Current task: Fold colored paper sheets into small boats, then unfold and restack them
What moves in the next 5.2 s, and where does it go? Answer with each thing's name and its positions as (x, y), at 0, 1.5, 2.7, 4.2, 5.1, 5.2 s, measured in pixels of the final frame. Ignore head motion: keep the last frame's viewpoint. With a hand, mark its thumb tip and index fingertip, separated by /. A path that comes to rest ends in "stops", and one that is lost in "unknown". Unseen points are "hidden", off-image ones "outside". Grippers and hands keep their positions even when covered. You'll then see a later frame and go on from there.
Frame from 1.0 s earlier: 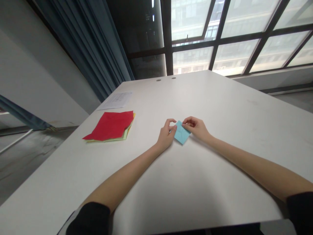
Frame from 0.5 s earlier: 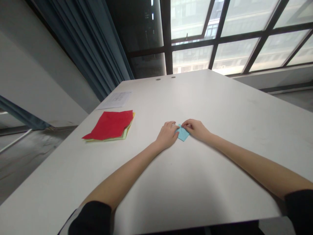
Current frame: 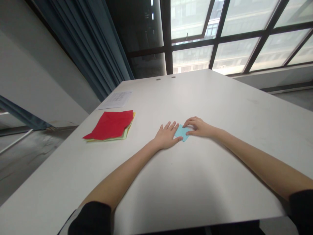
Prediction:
left hand: (182, 138)/(179, 124) (176, 131)/(178, 130) (181, 135)/(184, 131) (169, 128)/(175, 121) (173, 129)/(178, 128) (172, 127)/(176, 126)
right hand: (186, 134)/(183, 128) (188, 129)/(184, 128) stops

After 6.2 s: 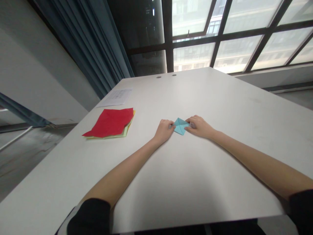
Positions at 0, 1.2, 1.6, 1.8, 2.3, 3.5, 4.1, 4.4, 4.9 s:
left hand: (175, 126)/(176, 127) (184, 135)/(180, 129) (187, 136)/(179, 129) (185, 135)/(180, 128) (184, 137)/(181, 132) (182, 133)/(177, 135) (182, 132)/(174, 127) (181, 132)/(176, 124) (182, 126)/(180, 126)

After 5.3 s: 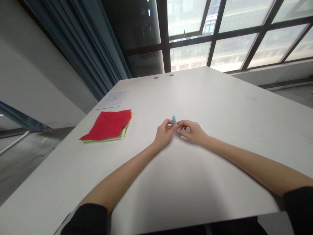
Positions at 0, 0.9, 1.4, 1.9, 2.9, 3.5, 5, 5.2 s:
folded light blue paper: (175, 122) (178, 125) (177, 122) (179, 126) (178, 126) (178, 131) stops
left hand: (177, 126)/(174, 127) (172, 124)/(176, 122) (177, 128)/(171, 118) (177, 132)/(175, 123) (176, 127)/(176, 124) (175, 127)/(176, 126) (173, 128)/(174, 128) (170, 128)/(171, 128)
right hand: (178, 132)/(177, 129) (184, 124)/(179, 121) (181, 126)/(181, 123) (180, 124)/(180, 123) (181, 123)/(179, 122) (181, 126)/(179, 126) (182, 129)/(180, 129) (183, 128)/(181, 129)

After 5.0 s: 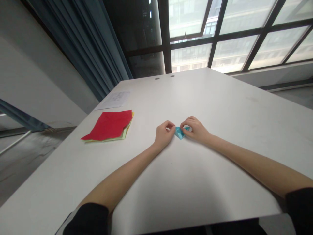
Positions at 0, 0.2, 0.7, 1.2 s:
folded light blue paper: (180, 133) (181, 132) (181, 131) (179, 121)
left hand: (174, 128)/(175, 128) (171, 128)/(172, 128) (170, 126)/(171, 125) (182, 129)/(177, 121)
right hand: (184, 129)/(181, 130) (184, 129)/(182, 129) (185, 127)/(183, 127) (184, 119)/(184, 119)

